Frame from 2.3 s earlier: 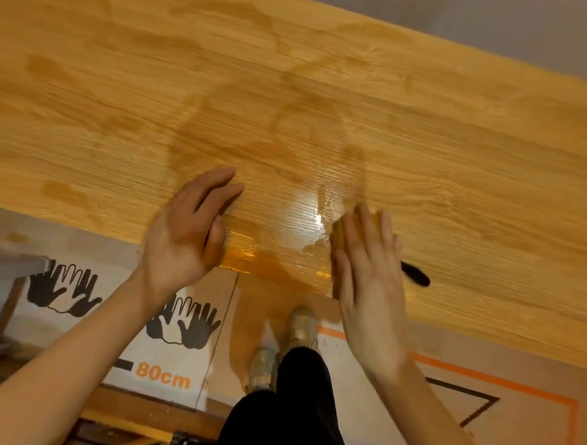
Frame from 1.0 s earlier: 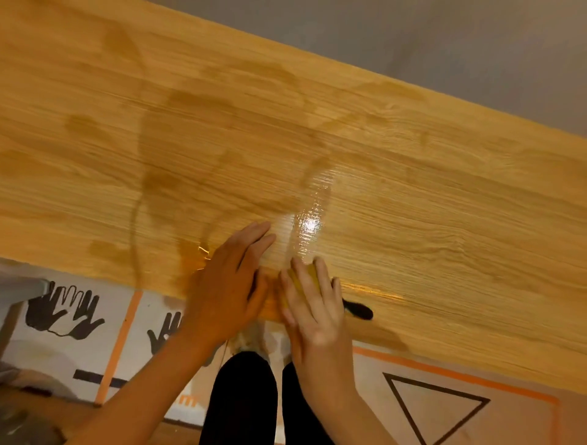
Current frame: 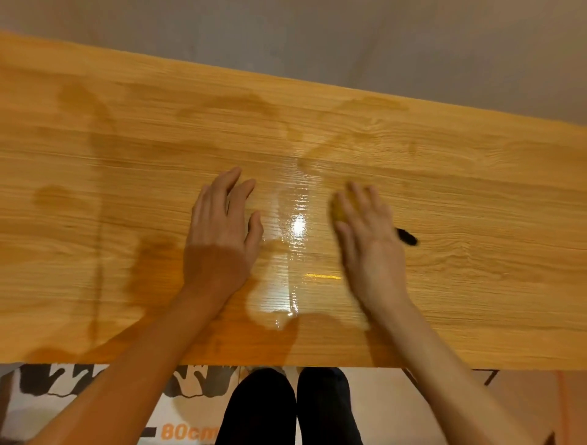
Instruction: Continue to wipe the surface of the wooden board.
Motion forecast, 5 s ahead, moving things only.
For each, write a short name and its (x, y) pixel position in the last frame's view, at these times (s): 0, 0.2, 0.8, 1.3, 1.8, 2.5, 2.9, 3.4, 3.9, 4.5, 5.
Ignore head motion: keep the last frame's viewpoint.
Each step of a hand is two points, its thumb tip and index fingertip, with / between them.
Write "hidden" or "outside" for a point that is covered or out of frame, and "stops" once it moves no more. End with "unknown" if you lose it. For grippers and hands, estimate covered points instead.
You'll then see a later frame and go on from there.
yellow cleaning cloth with black loop: (360, 218) (411, 212) (338, 167) (359, 147) (410, 130) (402, 88) (370, 84) (328, 82) (403, 94) (384, 95) (348, 84)
left hand: (250, 211)/(245, 183) (248, 210)/(244, 183) (248, 210)/(242, 182) (248, 211)/(242, 184) (262, 126)/(255, 104) (264, 126)/(254, 102) (263, 127)/(253, 101) (262, 129)/(250, 103) (261, 127)/(252, 104) (261, 131)/(252, 104) (170, 143)/(150, 109)
right hand: (343, 221)/(344, 190) (398, 208)/(410, 185) (328, 171)/(330, 141) (348, 146)/(354, 116) (397, 133)/(397, 109) (393, 86)/(392, 65) (359, 80)/(356, 61) (310, 82)/(313, 60) (397, 66)/(393, 95) (375, 70)/(367, 92) (346, 66)/(343, 95)

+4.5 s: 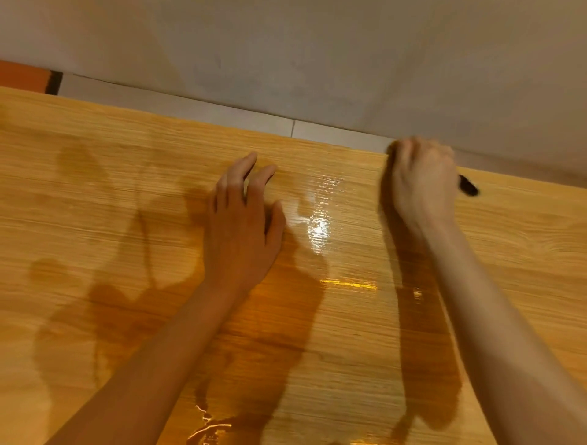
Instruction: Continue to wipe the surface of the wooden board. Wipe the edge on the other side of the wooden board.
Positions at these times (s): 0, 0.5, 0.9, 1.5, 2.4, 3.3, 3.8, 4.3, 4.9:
yellow cleaning cloth with black loop: (420, 163) (378, 153) (225, 128) (249, 220) (245, 240) (364, 276) (368, 287) (358, 292) (368, 336)
left hand: (273, 202)/(265, 169) (173, 214)/(155, 176) (171, 215)/(162, 177) (169, 212)/(160, 176) (169, 210)/(160, 176) (168, 209)/(160, 173) (165, 212)/(160, 176) (143, 319)/(137, 275) (139, 318)/(134, 274)
right hand: (412, 137)/(400, 154) (376, 134)/(371, 162) (202, 111)/(216, 138) (229, 241)/(231, 201) (231, 256)/(225, 223) (350, 272)/(366, 244) (352, 283)/(365, 254) (341, 289)/(351, 257) (353, 337)/(363, 304)

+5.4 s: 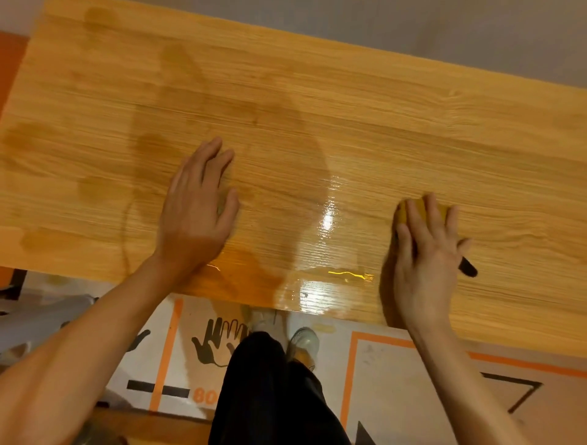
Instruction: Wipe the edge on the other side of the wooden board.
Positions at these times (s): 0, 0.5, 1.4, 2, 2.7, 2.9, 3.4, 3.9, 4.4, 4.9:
yellow cleaning cloth with black loop: (425, 228) (429, 251) (335, 281) (388, 316) (310, 300) (305, 302) (269, 296) (190, 281) (208, 282) (150, 212)
left hand: (232, 186)/(225, 152) (231, 185)/(226, 151) (219, 232)/(216, 189) (217, 230)/(213, 191) (215, 228)/(211, 187) (217, 229)/(213, 187) (196, 227)/(198, 188) (105, 204)/(109, 172) stops
right hand: (407, 226)/(413, 200) (416, 253)/(424, 226) (317, 286)/(324, 253) (377, 314)/(385, 286) (294, 298)/(294, 290) (300, 305)/(289, 296) (267, 305)/(250, 292) (187, 292)/(165, 274) (198, 304)/(185, 275) (123, 218)/(130, 184)

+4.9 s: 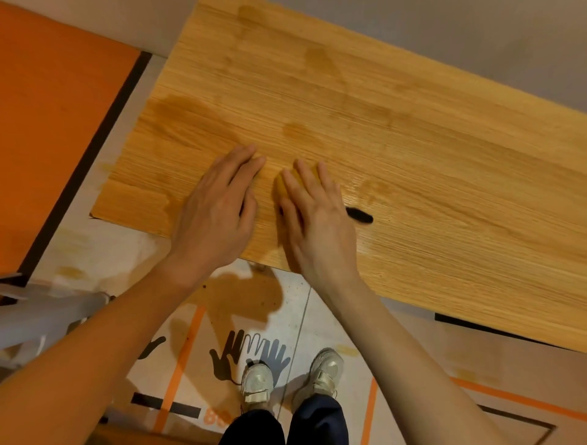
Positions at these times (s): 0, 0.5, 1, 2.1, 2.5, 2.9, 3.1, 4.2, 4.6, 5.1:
yellow cleaning cloth with black loop: (305, 195) (332, 183) (361, 221) (394, 161) (425, 154) (390, 137) (398, 134) (338, 88) (408, 100) (405, 90)
left hand: (250, 186)/(256, 157) (250, 188)/(257, 157) (251, 190)/(258, 158) (257, 184)/(254, 159) (258, 186)/(254, 160) (257, 188)/(256, 162) (256, 188)/(256, 162) (271, 91)/(272, 69) stops
right hand: (284, 197)/(285, 167) (314, 192)/(316, 160) (345, 230)/(347, 195) (381, 168)/(383, 141) (413, 161)/(411, 134) (378, 145)/(374, 119) (386, 135)/(388, 114) (325, 83)/(326, 68) (395, 91)/(405, 79) (391, 81)/(401, 68)

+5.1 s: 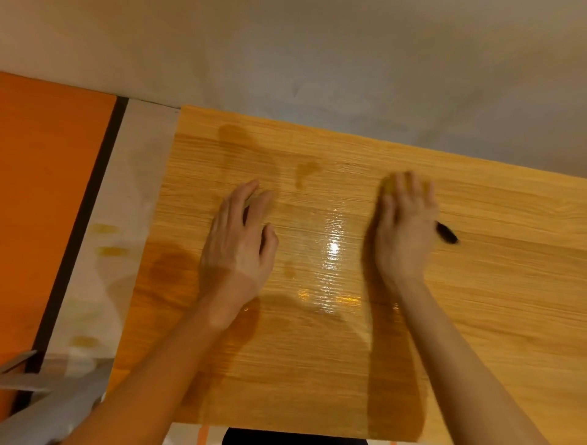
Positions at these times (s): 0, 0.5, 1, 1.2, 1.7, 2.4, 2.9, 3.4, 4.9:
yellow cleaning cloth with black loop: (407, 201) (409, 173) (445, 178) (348, 146) (411, 143) (298, 124) (341, 131) (302, 126) (240, 118)
left hand: (266, 223)/(265, 194) (269, 214)/(263, 180) (267, 172)/(258, 138) (268, 170)/(258, 137) (268, 170)/(257, 138) (267, 170)/(254, 139) (241, 188)/(224, 155) (201, 222)/(182, 189) (199, 222)/(184, 188)
right hand: (391, 195)/(400, 173) (395, 171)/(399, 148) (426, 182)/(434, 157) (331, 153)/(327, 129) (400, 121)/(396, 142) (283, 110)/(280, 96) (327, 122)/(325, 108) (290, 117)/(284, 100) (223, 123)/(224, 96)

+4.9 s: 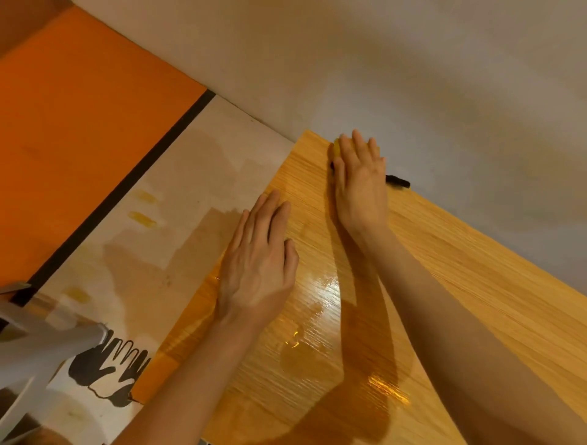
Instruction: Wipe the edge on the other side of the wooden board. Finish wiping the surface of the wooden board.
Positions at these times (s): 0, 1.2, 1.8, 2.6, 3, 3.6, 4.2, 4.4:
yellow cleaning cloth with black loop: (355, 160) (365, 162) (311, 145) (307, 147) (302, 153) (297, 221) (338, 175) (308, 260)
left hand: (287, 238)/(282, 201) (287, 234)/(281, 202) (259, 282)/(241, 245) stops
right hand: (341, 159)/(348, 136) (351, 144)/(349, 159) (288, 165)/(276, 155) (287, 143)/(286, 155) (283, 141)/(286, 159) (279, 242)/(269, 207) (320, 178)/(322, 148) (296, 276)/(286, 234)

